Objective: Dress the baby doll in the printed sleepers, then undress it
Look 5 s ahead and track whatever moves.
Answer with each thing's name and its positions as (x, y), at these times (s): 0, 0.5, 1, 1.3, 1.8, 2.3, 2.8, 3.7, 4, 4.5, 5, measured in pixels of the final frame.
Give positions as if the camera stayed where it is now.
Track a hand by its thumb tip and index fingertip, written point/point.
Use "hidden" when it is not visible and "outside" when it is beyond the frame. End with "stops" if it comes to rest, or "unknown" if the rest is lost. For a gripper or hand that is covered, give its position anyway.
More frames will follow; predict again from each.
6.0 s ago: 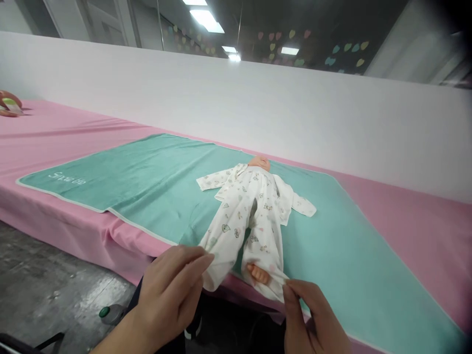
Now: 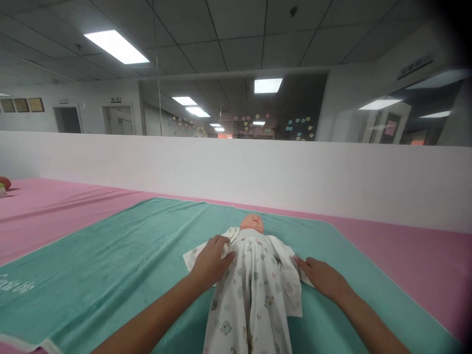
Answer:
white printed baby shirt: (256, 256) (252, 256) (244, 253) (246, 254) (245, 255) (239, 251) (242, 251) (247, 258) (246, 254) (246, 264) (246, 265)
left hand: (233, 254)/(231, 248) (229, 238)/(231, 229) (225, 227)/(226, 227) (217, 231)/(221, 228) (211, 244)/(217, 240) (214, 218)/(219, 217) (242, 261)/(256, 259) (238, 251)/(250, 245) (238, 273)/(243, 280) (244, 234)/(248, 237) (234, 236)/(240, 235)
right hand: (294, 260)/(307, 279) (286, 251)/(291, 260) (272, 260)/(267, 249) (266, 236)/(271, 249) (262, 233)/(270, 244) (249, 230)/(250, 234) (252, 230)/(254, 237) (248, 239)/(247, 231) (252, 234)/(245, 232) (246, 235)/(253, 235) (244, 234)/(252, 235)

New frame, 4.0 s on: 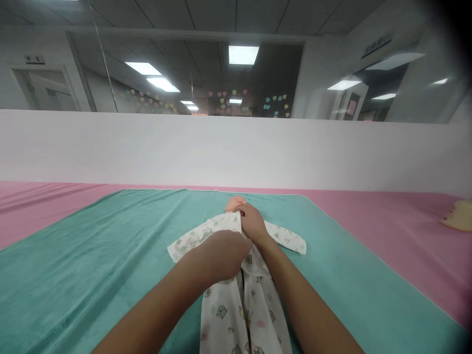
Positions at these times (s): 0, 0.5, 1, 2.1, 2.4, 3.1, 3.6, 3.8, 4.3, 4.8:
white printed baby shirt: (237, 238) (238, 247) stops
left hand: (231, 258)/(237, 263) (233, 218)/(237, 220) (223, 221)/(228, 219) (239, 217)/(234, 219) (239, 213)/(238, 216) (239, 212)/(238, 214) (238, 215)/(237, 218) (238, 217)/(237, 219) (239, 212)/(239, 212) (237, 213)/(237, 210)
right hand: (240, 217)/(233, 215) (234, 218)/(241, 217) (233, 217)/(240, 217) (242, 212)/(242, 214) (244, 211)/(243, 213) (245, 210)/(242, 211) (247, 211)/(244, 212) (249, 208)/(246, 209) (246, 208)/(243, 213) (245, 216)/(240, 209)

